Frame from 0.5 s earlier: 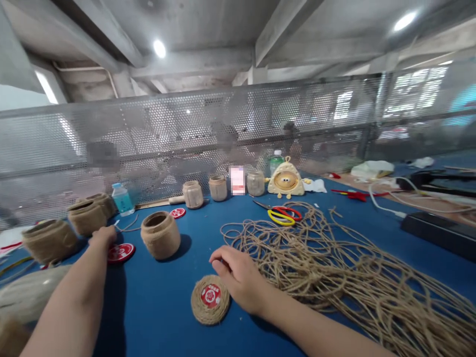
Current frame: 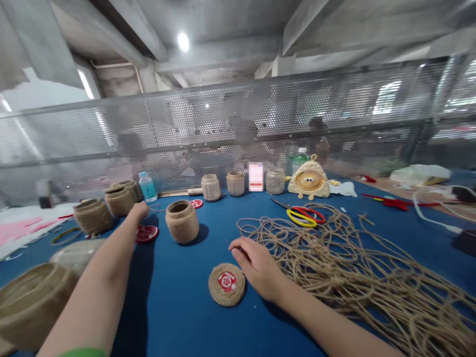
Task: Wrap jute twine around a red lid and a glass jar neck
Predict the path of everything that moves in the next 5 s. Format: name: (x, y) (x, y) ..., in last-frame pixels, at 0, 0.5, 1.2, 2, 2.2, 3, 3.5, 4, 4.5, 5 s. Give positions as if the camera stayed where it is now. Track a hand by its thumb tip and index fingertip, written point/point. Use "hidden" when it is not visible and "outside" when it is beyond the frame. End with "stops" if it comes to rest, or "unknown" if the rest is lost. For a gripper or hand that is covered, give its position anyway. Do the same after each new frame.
red lid wrapped in jute twine: (227, 284) (227, 284) (227, 284) (224, 286) (226, 287) (197, 299) (197, 299) (197, 298) (200, 297) (202, 298)
strand of jute twine: (155, 209) (157, 221) (169, 275) (355, 165) (333, 151) (184, 255) (177, 263) (171, 281) (177, 293) (179, 293)
right hand: (233, 249)/(229, 254) (231, 250)/(229, 252) (239, 239)/(235, 243) (419, 80)/(381, 95) (313, 128)/(306, 132) (208, 244)/(202, 246) (192, 263)/(187, 266) (195, 282)/(191, 288) (203, 296)/(197, 304) (203, 298)/(200, 308)

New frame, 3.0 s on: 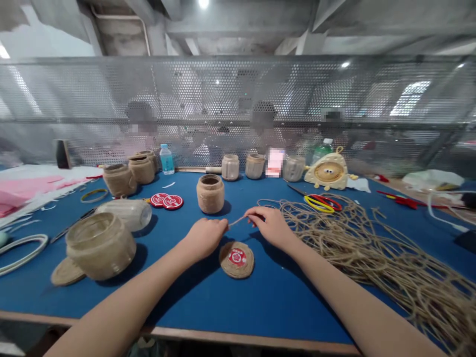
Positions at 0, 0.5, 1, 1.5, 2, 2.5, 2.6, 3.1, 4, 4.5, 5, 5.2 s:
strand of jute twine: (237, 221) (235, 229) (233, 246) (239, 257) (239, 258) (240, 258) (240, 258) (242, 255) (246, 249) (245, 250) (247, 246) (246, 251)
left hand: (227, 227)/(223, 229) (229, 239)/(230, 240) (230, 252)/(231, 247) (228, 259)/(229, 261) (232, 259)/(234, 264) (238, 270)/(234, 269) (239, 274)/(235, 268) (241, 266)/(240, 268) (234, 269)/(238, 273) (243, 251)/(237, 265) (236, 269)/(242, 240) (237, 273)/(241, 245)
right hand: (250, 216)/(242, 217) (238, 229)/(233, 231) (240, 244)/(236, 249) (246, 256)/(241, 261) (245, 258)/(242, 265) (244, 258)/(243, 266) (244, 257)/(244, 265) (243, 250)/(242, 256) (244, 252)/(243, 253) (244, 251)/(245, 253) (245, 246)/(249, 247) (246, 250)/(253, 251)

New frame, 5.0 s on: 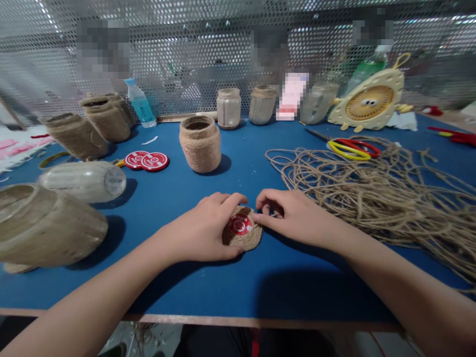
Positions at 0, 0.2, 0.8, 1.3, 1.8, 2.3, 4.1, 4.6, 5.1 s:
red lid wrapped in jute twine: (242, 228) (243, 230) (250, 242) (258, 246) (256, 246) (257, 247) (257, 245) (257, 247) (255, 236)
strand of jute twine: (257, 214) (255, 221) (266, 231) (263, 220) (263, 220) (260, 224) hidden (264, 228) (259, 221)
left hand: (242, 248)/(249, 209) (243, 253)/(248, 215) (242, 268)/(250, 228) (265, 289)/(262, 224) (257, 282)/(255, 228) (260, 280)/(265, 226) (281, 324)/(326, 238) (245, 283)/(259, 213) (256, 266)/(251, 213)
right hand: (254, 215)/(258, 215) (254, 219)/(264, 220) (270, 230)/(274, 230) (263, 217)/(268, 222) (265, 219)/(266, 221) (265, 221)/(261, 228) (268, 224)/(261, 222) (265, 232)/(264, 229) (262, 221)/(254, 215)

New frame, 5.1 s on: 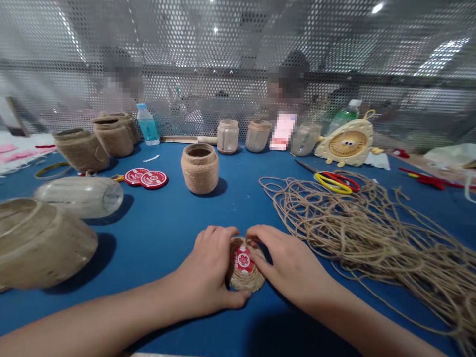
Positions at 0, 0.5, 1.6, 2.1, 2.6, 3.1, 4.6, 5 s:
left hand: (245, 296)/(243, 240) (233, 291)/(239, 236) (245, 286)/(249, 248) (245, 290)/(244, 254) (245, 291)/(243, 256) (244, 290)/(239, 251) (245, 289)/(235, 262) (246, 294)/(237, 259)
right hand: (253, 248)/(245, 241) (248, 250)/(247, 253) (251, 261)/(245, 262) (255, 259)/(252, 267) (255, 259)/(255, 269) (251, 261)/(246, 267) (247, 277)/(240, 283) (250, 269)/(244, 279)

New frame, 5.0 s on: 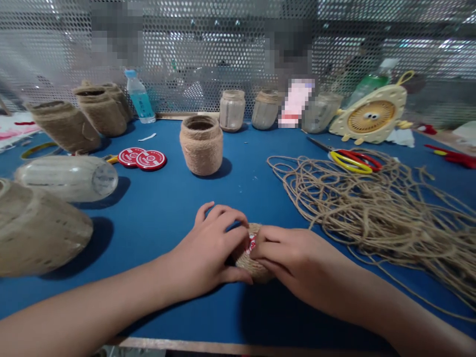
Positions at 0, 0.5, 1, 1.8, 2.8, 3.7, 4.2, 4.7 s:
red lid wrapped in jute twine: (253, 252) (256, 252) (257, 252) (261, 252) stops
strand of jute twine: hidden hidden hidden (273, 253) (276, 238) (270, 241) (271, 232) (276, 226)
left hand: (258, 284)/(247, 245) (256, 280)/(249, 259) (251, 265)/(245, 268) (257, 271)/(262, 265) (261, 286)/(260, 277) (260, 286)/(261, 272) stops
right hand: (262, 257)/(255, 267) (266, 256)/(258, 269) (269, 252)/(261, 269) (271, 247)/(273, 264) (275, 231)/(283, 239) (271, 239)/(276, 249) (276, 216)/(273, 216) (283, 212)/(276, 205)

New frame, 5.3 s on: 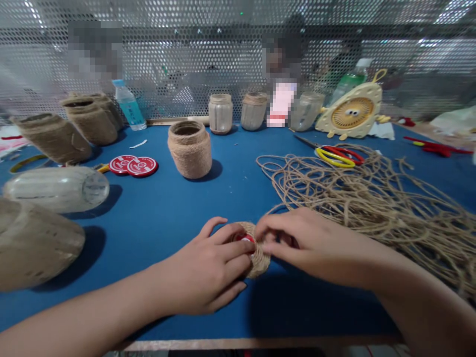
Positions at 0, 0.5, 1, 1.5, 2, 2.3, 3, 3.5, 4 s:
red lid wrapped in jute twine: (250, 248) (252, 250) (250, 247) (246, 247) (245, 247) (244, 247) (244, 247) (243, 247) (240, 247)
strand of jute twine: (269, 211) (256, 222) (254, 228) (249, 236) hidden hidden hidden hidden hidden
left hand: (246, 285)/(251, 270) (249, 290)/(250, 268) (248, 274)/(251, 252) (250, 274)/(253, 249) (235, 244)/(235, 238) (236, 245)/(234, 241) (238, 247)/(237, 244) (237, 248)/(236, 246) (231, 256)/(235, 246)
right hand: (267, 242)/(259, 245) (265, 215)/(268, 223) (264, 231)/(262, 240) (261, 238)/(264, 253) (256, 245)/(259, 260) (254, 242)/(258, 259) (253, 239)/(254, 253) (254, 247)/(251, 250) (244, 251)/(241, 244)

